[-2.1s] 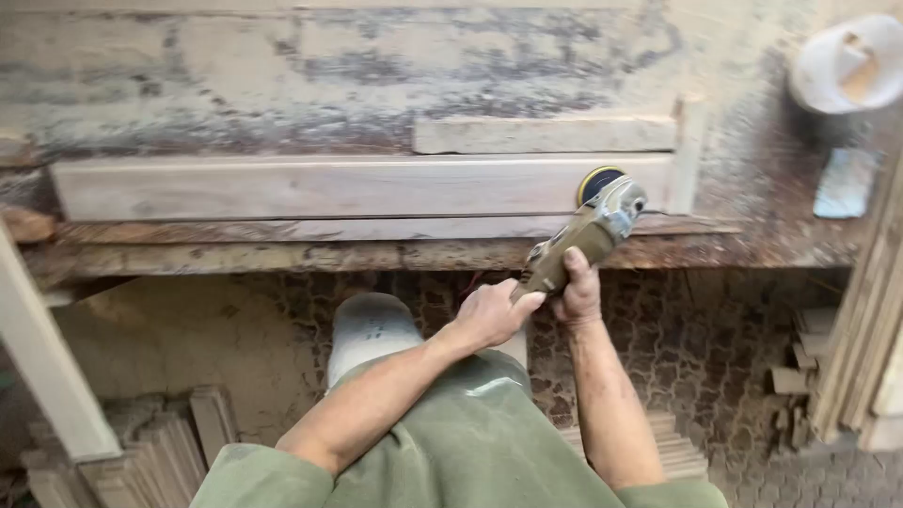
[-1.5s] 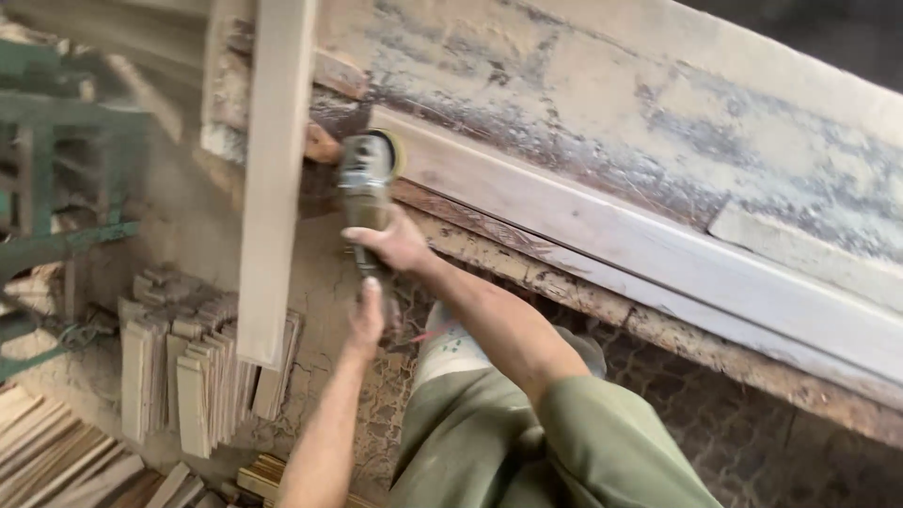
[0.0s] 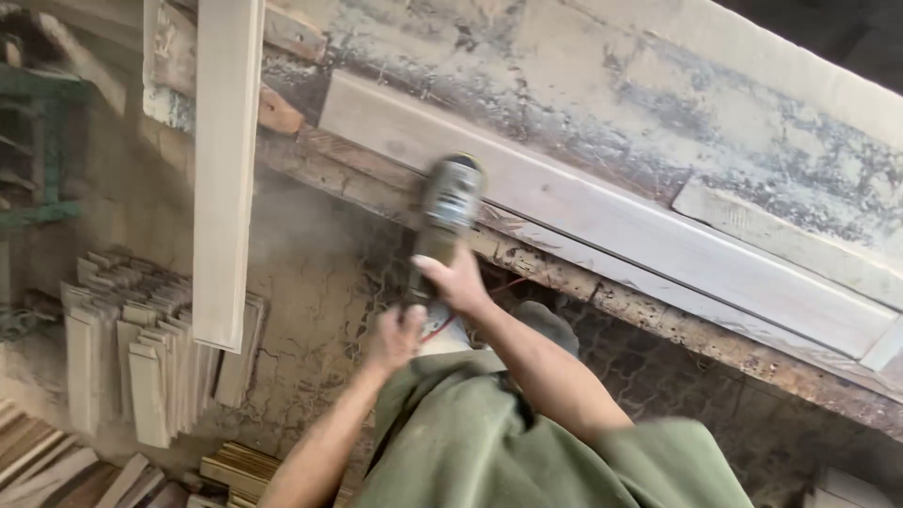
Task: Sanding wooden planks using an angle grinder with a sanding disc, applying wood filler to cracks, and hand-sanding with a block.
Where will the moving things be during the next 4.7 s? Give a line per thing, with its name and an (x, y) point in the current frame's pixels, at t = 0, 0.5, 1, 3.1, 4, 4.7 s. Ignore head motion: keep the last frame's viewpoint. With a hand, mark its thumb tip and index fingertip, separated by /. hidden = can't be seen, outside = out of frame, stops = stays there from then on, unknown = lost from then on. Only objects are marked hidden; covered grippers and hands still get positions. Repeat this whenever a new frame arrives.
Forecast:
angle grinder with sanding disc: (442, 230) (442, 241) (795, 451) outside stops
pale wooden plank: (593, 212) (593, 212) (593, 212) (652, 239) (579, 287) (286, 165)
left hand: (426, 307)/(421, 328) (427, 321)/(422, 350) outside/(713, 487) (651, 229)/(638, 198) (593, 296)/(584, 273) (306, 221)/(274, 197)
right hand: (407, 259)/(414, 238) (411, 278)/(422, 252) (807, 459)/(777, 433) unknown

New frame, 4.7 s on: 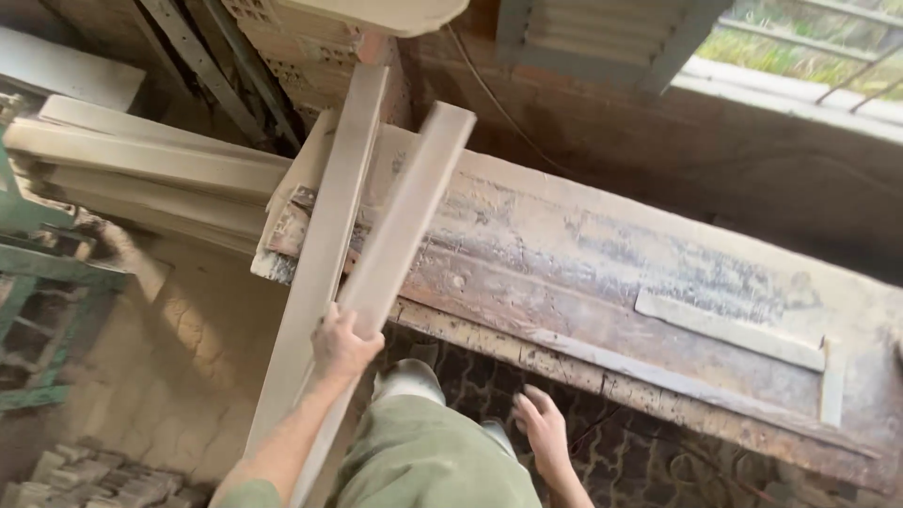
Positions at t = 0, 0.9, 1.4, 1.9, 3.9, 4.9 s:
pale wooden plank: (370, 296) (337, 229) (234, 363) stops
pale wooden plank with cracks: outside outside outside outside (891, 405) (599, 322)
left hand: (379, 331)/(358, 318) (341, 293)/(319, 273) unknown
right hand: (521, 397)/(523, 387) (531, 429)/(530, 431) (515, 483)/(513, 483) outside outside (669, 369)/(665, 348)

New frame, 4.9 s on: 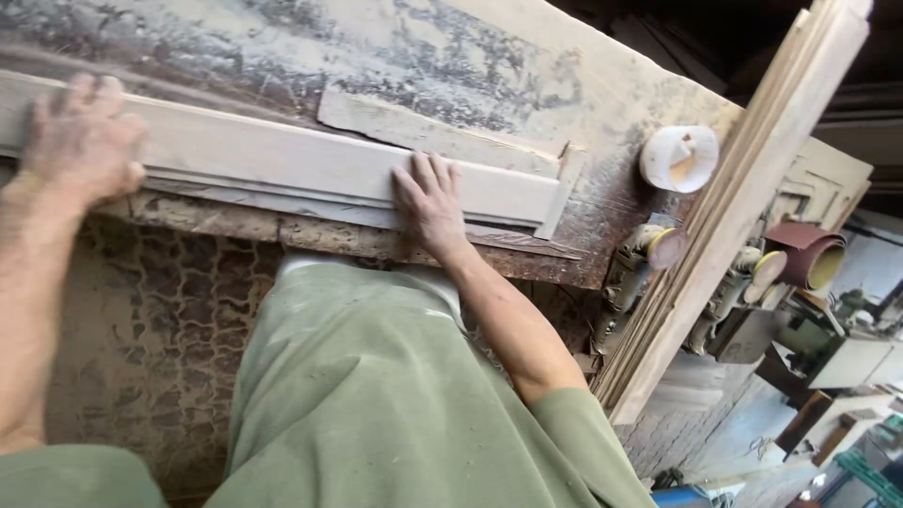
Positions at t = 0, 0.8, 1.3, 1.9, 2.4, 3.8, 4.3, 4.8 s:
angle grinder with sanding disc: (632, 279) (632, 279) (617, 251) (645, 273) (614, 266) stops
pale wooden plank with cracks: (268, 152) (271, 177) (185, 185) stops
left hand: (130, 169)/(125, 136) (192, 154)/(189, 138) (311, 277)/(306, 283) (251, 373)/(225, 367) outside (337, 244)/(315, 205) (299, 258)/(288, 241) (331, 279)/(312, 291)
right hand: (401, 194)/(395, 167) (529, 284)/(549, 262) (591, 259)/(621, 258) (608, 271)/(653, 275) (348, 404)/(387, 384) (466, 290)/(475, 279) (653, 241)/(672, 241) (673, 168)/(675, 162)

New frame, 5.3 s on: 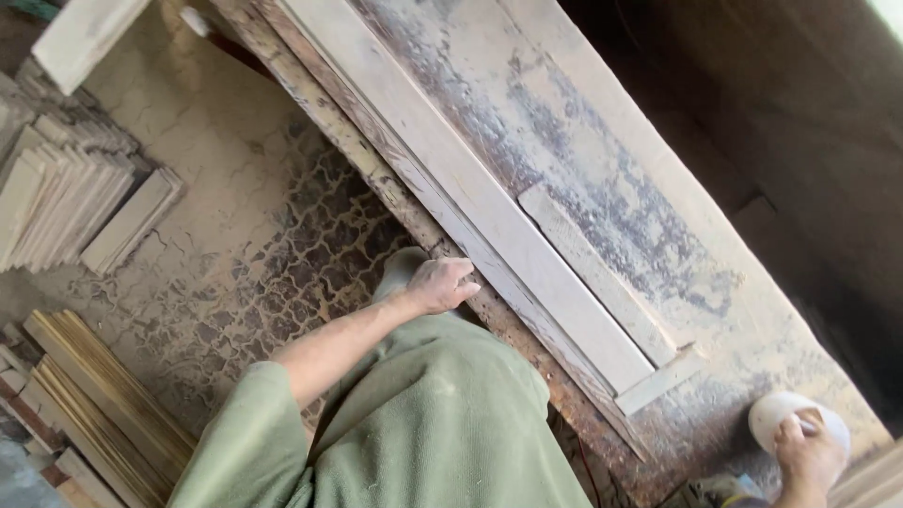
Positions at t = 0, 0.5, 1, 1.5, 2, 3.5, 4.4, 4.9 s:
small white glue bottle: (774, 392) (760, 383) (369, 134) (353, 65) (355, 58) (350, 77) (376, 131) (392, 134)
left hand: (472, 281)/(455, 284) (507, 290)/(491, 294) (379, 152)/(363, 159) (360, 85)/(350, 87) (362, 79)/(351, 81) (357, 93)/(352, 91) (380, 145)/(370, 141) (393, 147)/(382, 144)
right hand: (787, 420)/(791, 422) (771, 397)/(759, 406) (430, 179)/(460, 153) (494, 160)/(529, 148) (497, 163)/(531, 149) (494, 155)/(530, 144) (410, 182)/(459, 145) (472, 247)/(531, 236)

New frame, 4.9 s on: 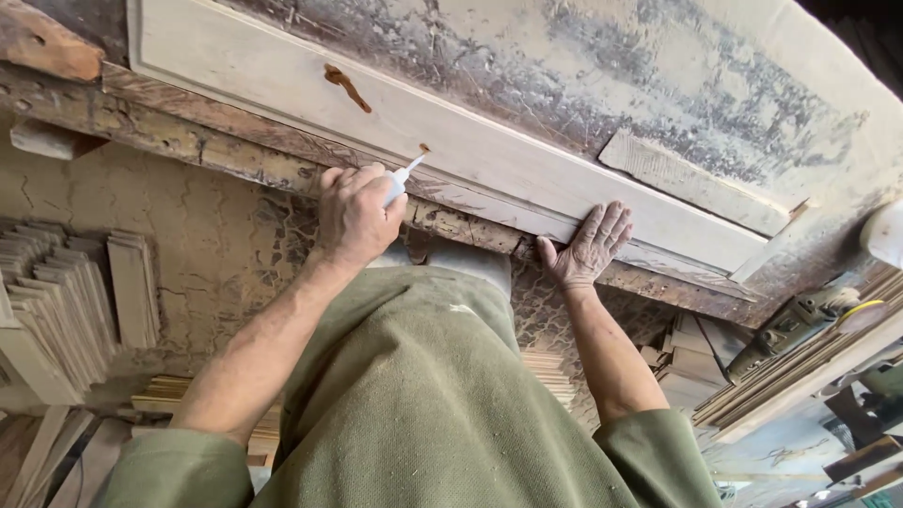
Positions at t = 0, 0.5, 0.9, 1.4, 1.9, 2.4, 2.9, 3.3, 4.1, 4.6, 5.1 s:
small white glue bottle: (395, 182) (435, 202) (279, 178) (501, 232) (676, 263) (757, 255) (791, 226) stops
left hand: (401, 190)/(386, 195) (445, 209)/(433, 213) (330, 193)/(327, 192) (571, 282)/(570, 260) (667, 346)/(671, 329) (566, 312)/(554, 288) (465, 360)/(440, 349) (432, 349)/(437, 351) (199, 240)/(190, 245) (222, 266)/(224, 278) (239, 181)/(216, 173)
right hand: (534, 239)/(600, 203) (530, 230)/(597, 197) (537, 246)/(598, 214) (563, 283)/(601, 246) (713, 296)/(731, 286) (766, 278)/(804, 283) (869, 239)/(884, 229) outside (430, 135)/(477, 90) (174, 104)/outside (588, 313)/(577, 322)

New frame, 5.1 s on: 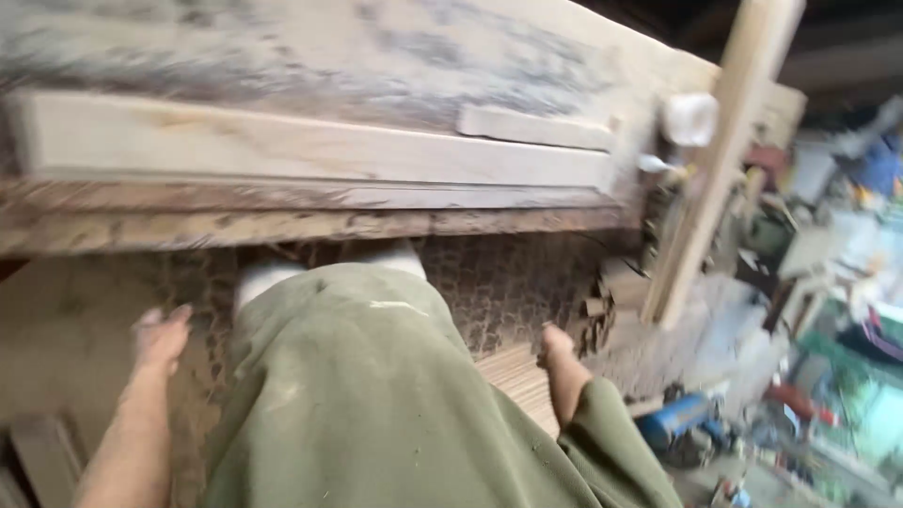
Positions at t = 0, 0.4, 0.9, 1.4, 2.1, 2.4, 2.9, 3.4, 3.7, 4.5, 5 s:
angle grinder with sanding disc: (663, 212) (663, 212) (673, 277) (645, 309) (502, 349) (490, 315) (564, 310) (519, 291) (574, 294) (541, 306) (584, 312)
left hand: (188, 311)/(165, 313) (342, 314)/(340, 305) (418, 363)/(397, 365) (545, 349)/(517, 331) (528, 458)/(517, 425) (482, 411)/(464, 405) (531, 368)/(509, 367) (508, 361)/(493, 378) (550, 348)/(531, 365) (517, 369)/(502, 376) (557, 363)/(537, 373)
right hand: (549, 321)/(545, 334) (516, 347)/(520, 346) (644, 286)/(682, 279) (626, 333)/(639, 298) (534, 385)/(510, 357) (526, 356)/(508, 325) (557, 324)/(551, 309) (534, 327)/(527, 300) (580, 307)/(571, 294) (539, 328)/(534, 310) (577, 322)/(567, 311)

